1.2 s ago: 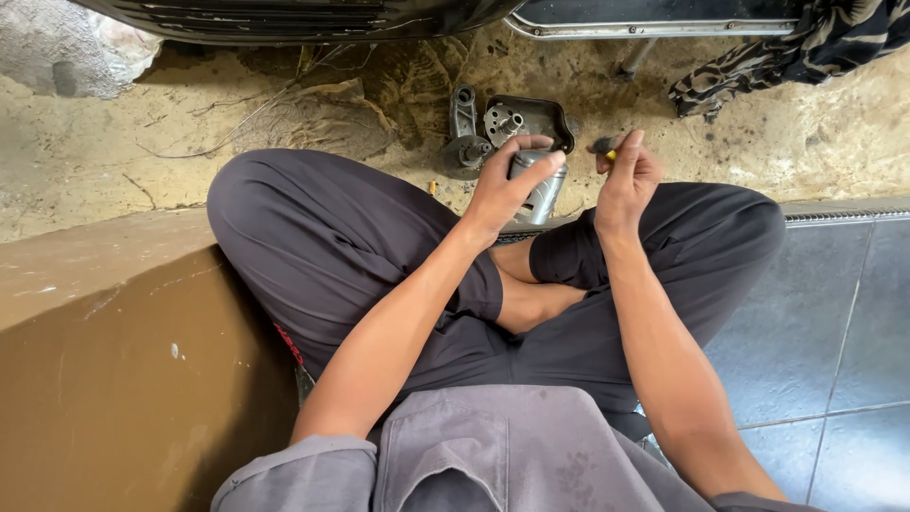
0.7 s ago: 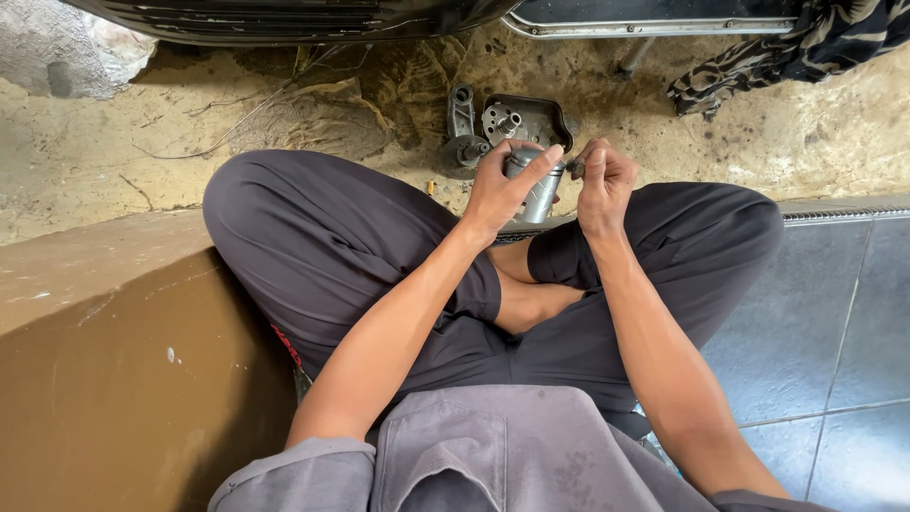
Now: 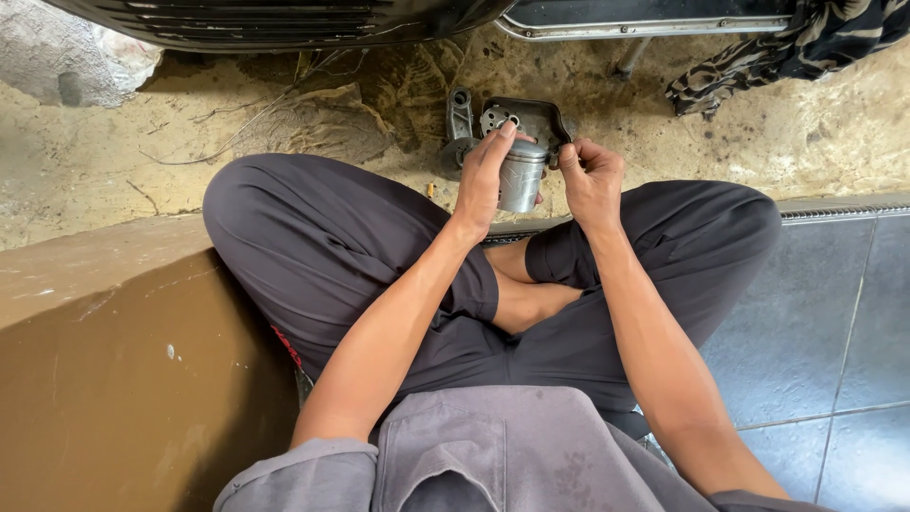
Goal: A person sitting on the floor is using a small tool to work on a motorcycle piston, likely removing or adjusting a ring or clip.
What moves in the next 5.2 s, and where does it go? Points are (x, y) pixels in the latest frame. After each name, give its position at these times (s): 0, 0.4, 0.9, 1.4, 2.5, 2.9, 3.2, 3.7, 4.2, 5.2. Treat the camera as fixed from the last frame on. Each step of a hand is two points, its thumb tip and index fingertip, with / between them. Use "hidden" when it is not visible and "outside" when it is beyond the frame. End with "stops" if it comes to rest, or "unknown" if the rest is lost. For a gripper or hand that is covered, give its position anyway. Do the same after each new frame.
left hand: (513, 126)/(537, 141) (516, 131)/(551, 151) (512, 134)/(545, 152) (517, 138)/(511, 152) (514, 144)/(501, 140) (493, 137)/(506, 140) (503, 127)/(516, 141) (511, 122)/(514, 145) (517, 123)/(524, 155) (507, 139)/(507, 153)
right hand: (569, 144)/(557, 170) (574, 140)/(558, 169) (569, 143)/(556, 171) (547, 152)/(552, 174) (540, 149)/(548, 175) (556, 139)/(548, 168) (560, 140)/(548, 170) (566, 140)/(550, 168) (561, 139)/(546, 168) (548, 145)/(546, 173)

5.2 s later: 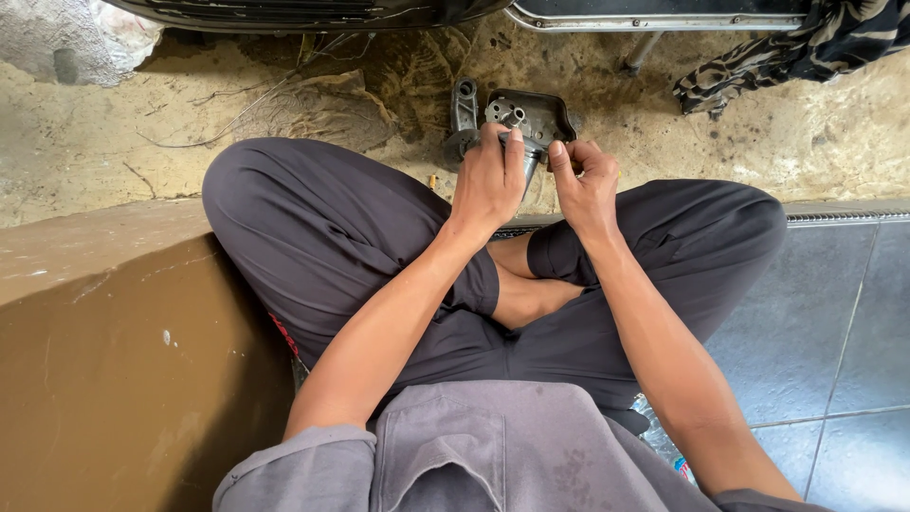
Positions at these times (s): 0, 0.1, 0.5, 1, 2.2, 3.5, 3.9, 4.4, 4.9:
left hand: (514, 133)/(514, 148) (518, 135)/(514, 147) (519, 135)/(512, 138) (504, 133)/(523, 144) (498, 131)/(530, 145) (532, 148)/(516, 142) (547, 175)/(517, 138) (545, 177)/(507, 143) (533, 185)/(503, 151)
right hand: (554, 141)/(551, 170) (553, 143)/(550, 169) (552, 139)/(552, 168) (577, 136)/(560, 166) (570, 136)/(555, 166) (552, 143)/(560, 169) (560, 138)/(563, 166) (552, 142)/(563, 169) (545, 143)/(555, 173)

